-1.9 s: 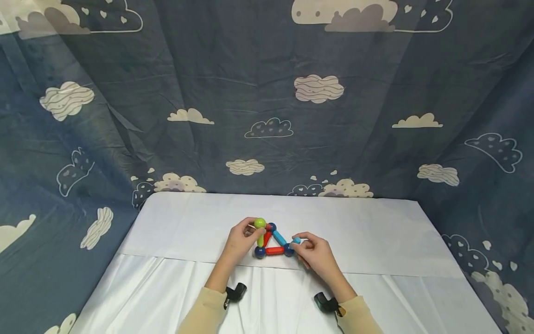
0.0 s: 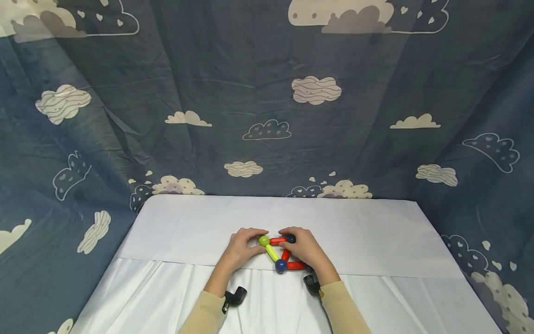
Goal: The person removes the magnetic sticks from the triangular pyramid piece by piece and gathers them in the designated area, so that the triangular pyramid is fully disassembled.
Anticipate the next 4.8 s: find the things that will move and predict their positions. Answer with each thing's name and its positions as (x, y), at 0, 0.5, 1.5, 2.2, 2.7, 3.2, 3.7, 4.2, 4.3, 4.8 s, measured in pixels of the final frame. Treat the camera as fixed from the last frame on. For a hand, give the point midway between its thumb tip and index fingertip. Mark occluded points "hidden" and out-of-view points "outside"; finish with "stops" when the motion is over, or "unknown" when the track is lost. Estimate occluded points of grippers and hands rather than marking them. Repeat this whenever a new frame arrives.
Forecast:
green magnetic ball: (264, 241) (264, 243) (261, 246) (262, 246) (263, 249) (267, 253) (269, 254) (270, 255) (270, 255) (267, 252)
lime magnetic stick: (272, 253) (272, 255) (273, 256) (274, 256) (277, 255) (281, 255) stops
red magnetic stick: (285, 255) (286, 256) (290, 254) (293, 251) (295, 245) (296, 240) stops
red magnetic stick: (295, 265) (296, 266) (300, 266) (297, 265) (305, 256) (313, 247) stops
dark blue magnetic ball: (281, 266) (281, 268) (285, 267) (287, 265) (291, 260) (297, 255) hidden hidden hidden hidden
dark blue magnetic ball: hidden hidden hidden (318, 262) (321, 257) (321, 244) stops
light blue magnetic stick: hidden hidden (339, 274) (332, 272) (335, 264) (335, 246) stops
light blue magnetic stick: hidden hidden hidden (306, 250) (308, 246) (308, 237) stops
left hand: (275, 239) (275, 241) (273, 246) (274, 246) (275, 248) (279, 254) (282, 255) (282, 255) (282, 255) (279, 251)
right hand: (286, 238) (284, 241) (290, 236) (288, 257) (290, 256) (293, 251) (288, 253) stops

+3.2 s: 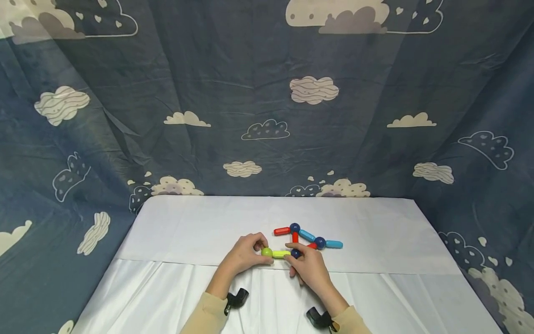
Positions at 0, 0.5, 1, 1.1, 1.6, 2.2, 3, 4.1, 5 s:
green magnetic ball: (267, 252) (269, 253) (270, 254) (270, 254) (267, 251) (238, 224) (198, 220) stops
left hand: (278, 253) (281, 254) (282, 254) (281, 254) (279, 250) (248, 222) (206, 217) (287, 251) (287, 251)

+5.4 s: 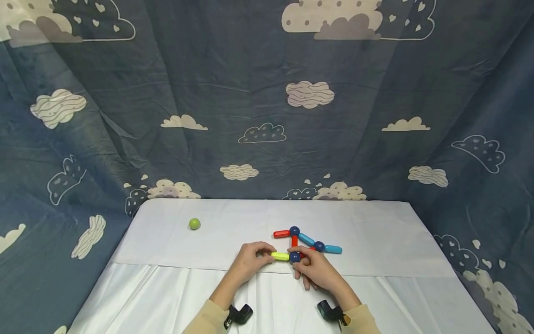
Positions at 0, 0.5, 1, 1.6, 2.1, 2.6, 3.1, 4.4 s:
lime magnetic stick: (280, 256) (279, 257) (262, 239) (248, 220) stops
red magnetic stick: (281, 234) (288, 229) (289, 230) (289, 230) (289, 230) (287, 231) (275, 242) (284, 255)
red magnetic stick: (295, 241) (300, 239) (300, 239) (300, 239) (300, 239) (298, 240) (289, 249) (298, 271)
red magnetic stick: (311, 249) (305, 253) (306, 253) (306, 253) (306, 253) (305, 254) (299, 261) (312, 281)
dark blue magnetic ball: (295, 232) (302, 229) (302, 230) (302, 230) (302, 230) (301, 230) (288, 238) (297, 254)
dark blue magnetic ball: (295, 257) (297, 254) (296, 254) (296, 254) (296, 254) (296, 254) (290, 266) (298, 289)
left hand: (283, 254) (283, 255) (266, 238) (252, 218) (252, 218) (265, 225) (280, 240) (288, 253)
right hand: (297, 256) (299, 252) (300, 251) (299, 251) (299, 251) (298, 254) (292, 266) (304, 253)

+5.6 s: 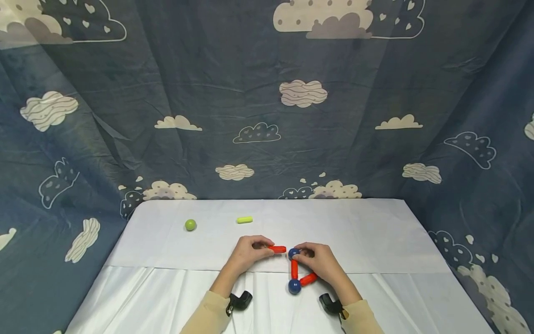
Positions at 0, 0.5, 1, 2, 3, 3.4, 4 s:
red magnetic stick: (277, 249) (249, 230) (244, 225) stops
red magnetic stick: (308, 279) (308, 279) (308, 279) (307, 280) (304, 276) (307, 274) (313, 265)
dark blue magnetic ball: (294, 253) (293, 253) (294, 254) (293, 253) (283, 256) (281, 255) (276, 251)
dark blue magnetic ball: (295, 287) (294, 287) (295, 286) (294, 287) (296, 287) (299, 284) (301, 272)
light blue magnetic stick: hidden hidden hidden hidden (297, 258) (302, 253) (312, 247)
left hand: (282, 247) (254, 228) (248, 224) (270, 235) (292, 254) (291, 253) (287, 250)
right hand: (301, 253) (301, 252) (301, 252) (301, 252) (302, 257) (306, 253) (317, 245)

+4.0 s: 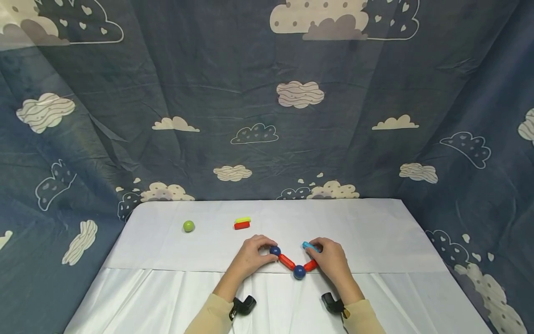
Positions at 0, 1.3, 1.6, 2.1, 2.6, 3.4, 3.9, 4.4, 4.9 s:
dark blue magnetic ball: (275, 251) (274, 252) (272, 249) (266, 235) (198, 210) (177, 227) stops
dark blue magnetic ball: (300, 272) (298, 261) (298, 261) (298, 260) (299, 260) (299, 260) (299, 260) (298, 261) (295, 271)
left hand: (285, 250) (285, 250) (283, 247) (274, 232) (207, 209) (184, 225) (213, 215) (285, 253) (287, 255)
right hand: (315, 245) (293, 260) stops

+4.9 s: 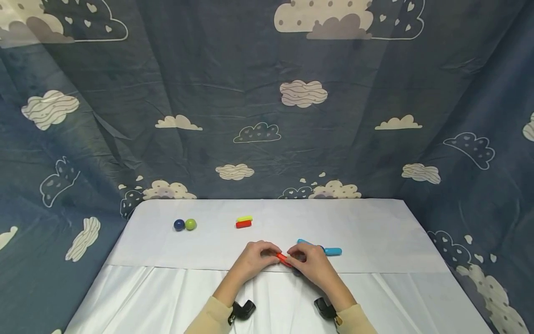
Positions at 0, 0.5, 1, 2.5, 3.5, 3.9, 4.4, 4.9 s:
red magnetic stick: (284, 259) (280, 255) (279, 254) (244, 230) stops
dark blue magnetic ball: (296, 270) (292, 263) (293, 258) (294, 254) (294, 255) (293, 256) (288, 256) (288, 258)
dark blue magnetic ball: (321, 249) (312, 243) (318, 245) (323, 247) (323, 247) (321, 246) (316, 246) hidden
left hand: (288, 254) (282, 250) (282, 250) (249, 230) (273, 241) (292, 254) (297, 255) (297, 257)

